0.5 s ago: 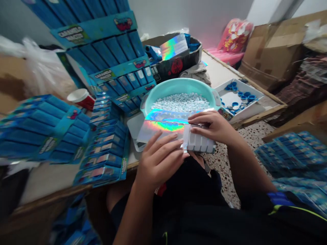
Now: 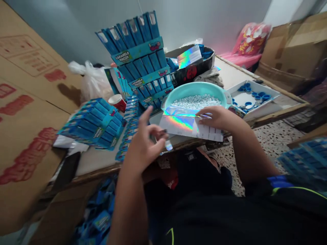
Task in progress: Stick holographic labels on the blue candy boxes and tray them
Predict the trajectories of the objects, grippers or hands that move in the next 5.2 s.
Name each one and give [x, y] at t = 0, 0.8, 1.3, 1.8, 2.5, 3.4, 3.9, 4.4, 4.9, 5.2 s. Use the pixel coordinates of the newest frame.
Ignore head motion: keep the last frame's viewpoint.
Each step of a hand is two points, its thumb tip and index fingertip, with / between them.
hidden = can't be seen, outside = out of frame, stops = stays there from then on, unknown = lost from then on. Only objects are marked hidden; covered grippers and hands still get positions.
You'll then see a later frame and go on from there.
small holographic label strip: [168, 143] [172, 139] [134, 161] [123, 202] [116, 141] [117, 136] [123, 137] [136, 125] [138, 124] [135, 122]
left hand: [165, 137]/[159, 119] [164, 150]/[165, 140] [134, 172]/[135, 160] [123, 179]/[128, 165] [122, 139]/[123, 138] [122, 133]/[124, 136] [115, 138]/[121, 141] [131, 124]/[129, 130] [132, 121]/[131, 128] [132, 121]/[133, 129]

